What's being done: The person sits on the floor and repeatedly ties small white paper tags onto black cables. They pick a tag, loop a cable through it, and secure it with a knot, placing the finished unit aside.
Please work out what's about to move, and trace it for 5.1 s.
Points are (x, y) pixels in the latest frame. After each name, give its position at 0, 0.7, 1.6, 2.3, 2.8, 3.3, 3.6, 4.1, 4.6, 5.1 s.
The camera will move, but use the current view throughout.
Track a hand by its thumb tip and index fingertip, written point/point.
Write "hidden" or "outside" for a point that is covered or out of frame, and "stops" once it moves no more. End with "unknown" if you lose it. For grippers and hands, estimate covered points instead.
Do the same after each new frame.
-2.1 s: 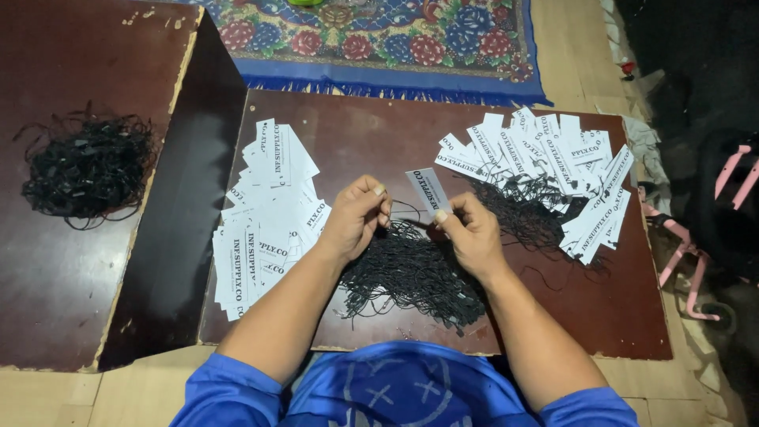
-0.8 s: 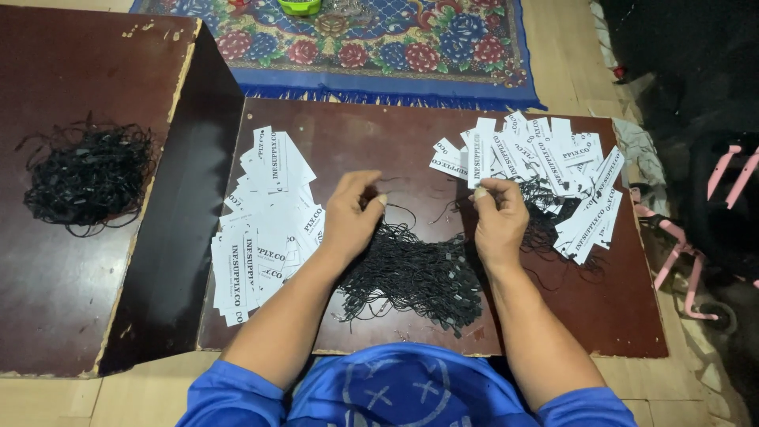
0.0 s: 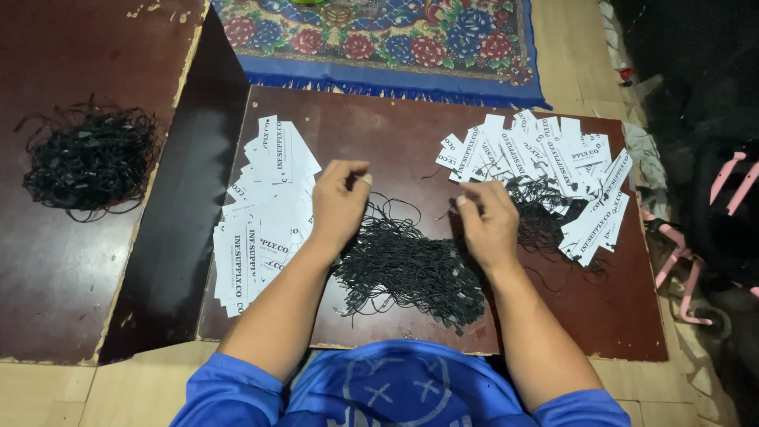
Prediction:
thin black cord: hidden (397, 218) (413, 208) (420, 206) (418, 219) (425, 219) (435, 190) (439, 182) (409, 206) (417, 221)
left hand: (367, 179)/(368, 168) (372, 195)/(374, 192) (382, 211)/(377, 211) (387, 203)/(393, 198) (415, 224)/(420, 211) (419, 230)/(420, 228) (390, 195)/(392, 198) (375, 182)/(381, 179) (372, 181)/(372, 176) (412, 227)/(422, 206)
right hand: (464, 197)/(460, 186) (410, 231)/(407, 230) (436, 212)/(432, 206) (455, 202)/(450, 194) (415, 230)/(416, 220) (431, 219)/(426, 218) (489, 191)/(487, 184) (508, 186)/(508, 180) (451, 204)/(448, 199) (416, 232)/(413, 226)

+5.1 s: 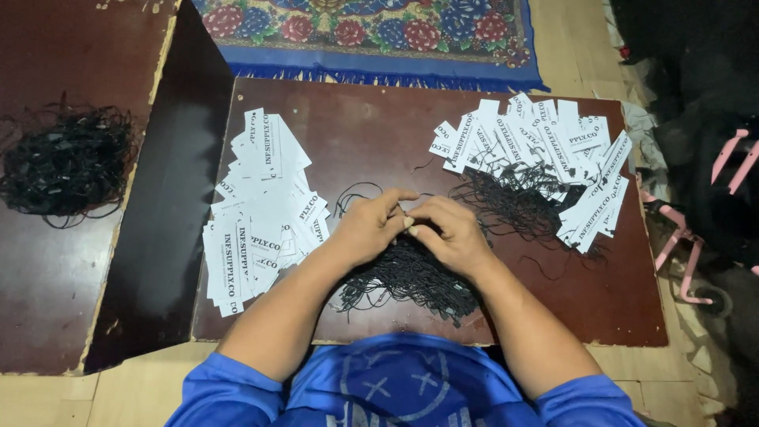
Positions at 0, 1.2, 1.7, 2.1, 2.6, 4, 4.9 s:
white printed paper tag: (268, 146) (268, 146) (268, 146) (248, 139) (245, 133) (336, 195) (358, 203)
left hand: (406, 220)/(415, 198) (364, 179)/(364, 162) (276, 163)/(249, 157) (252, 157)/(245, 155) (242, 152)/(244, 160) (340, 150)/(341, 170) (358, 162)/(373, 176)
right hand: (409, 225)/(406, 219) (422, 212)/(421, 218) stops

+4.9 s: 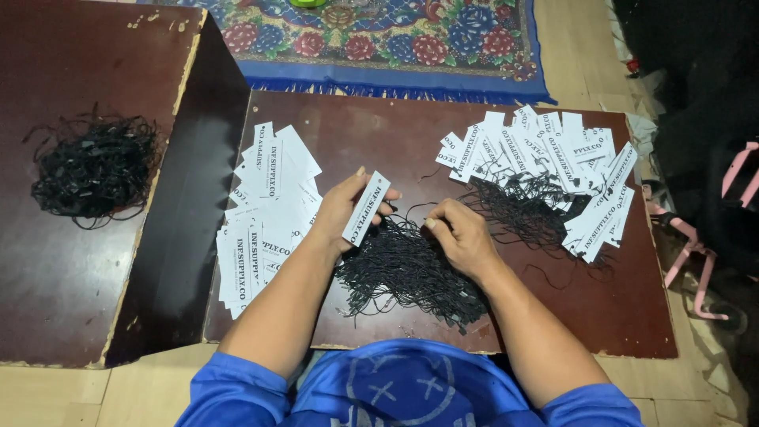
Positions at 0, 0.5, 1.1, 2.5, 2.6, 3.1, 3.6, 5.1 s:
white printed paper tag: (366, 209) (368, 206) (374, 202) (413, 234) stops
left hand: (367, 171)/(382, 184) (371, 184)/(374, 185) (373, 182)/(383, 178) (423, 229)/(428, 206) stops

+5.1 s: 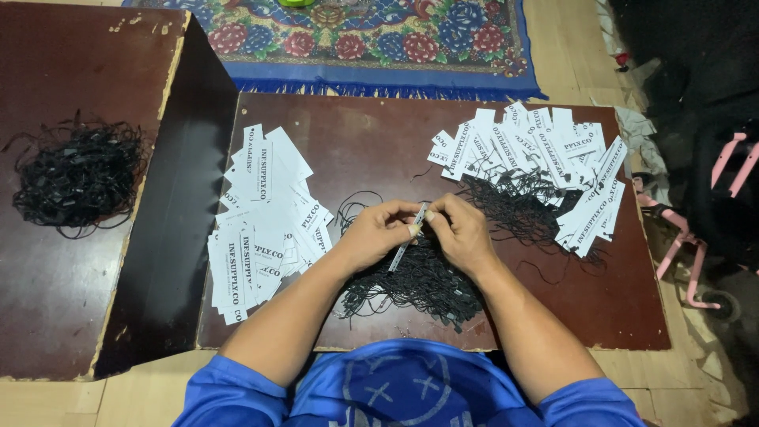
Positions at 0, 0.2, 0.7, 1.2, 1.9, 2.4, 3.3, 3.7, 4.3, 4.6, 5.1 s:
thin black cord: (427, 213) (427, 213) (425, 215) (424, 216) (421, 218) (420, 222) (418, 224) (417, 224) (412, 227) (400, 200) (404, 201)
white printed paper tag: (408, 237) (408, 237) (408, 238) (409, 241) (410, 247) (406, 256) (401, 254) (399, 254) (406, 218) (423, 194) (461, 160)
left hand: (414, 230)/(421, 207) (415, 231)/(421, 207) (416, 235)/(422, 210) (418, 237)/(420, 212) (410, 219)/(419, 218) (409, 223)/(412, 226) (408, 221)/(410, 228) (408, 221)/(410, 228) (399, 210)/(399, 215) (368, 186)/(369, 190) (340, 169)/(335, 174)
right hand: (429, 212)/(431, 217) (429, 213)/(430, 218) (429, 212)/(430, 218) (427, 213)/(429, 218) (424, 218)/(426, 223) (421, 227)/(422, 231) (419, 226)/(422, 230) (417, 226)/(419, 227) (424, 225)/(427, 224) (434, 212)/(438, 215) (463, 192)/(465, 193)

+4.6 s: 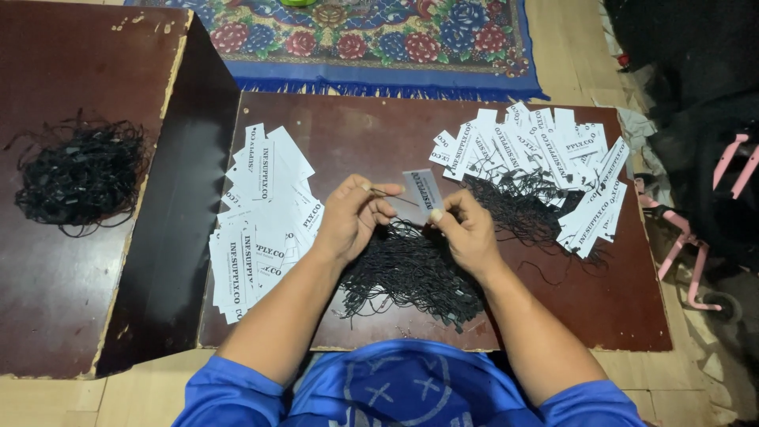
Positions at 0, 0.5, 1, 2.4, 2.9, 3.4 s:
thin black cord: (402, 200) (406, 201) (418, 203) (456, 201) hidden hidden
white printed paper tag: (425, 195) (463, 161) (464, 156) (472, 157) stops
left hand: (370, 186)/(371, 190) (342, 169)/(337, 174) (358, 179)/(355, 180) (355, 181)/(356, 177) (391, 218)/(395, 213) (396, 223)/(401, 216)
right hand: (436, 212)/(440, 215) (465, 193)/(467, 194) (483, 183)/(494, 177) (482, 183)/(483, 169) (414, 228)/(414, 229) (433, 210)/(429, 211)

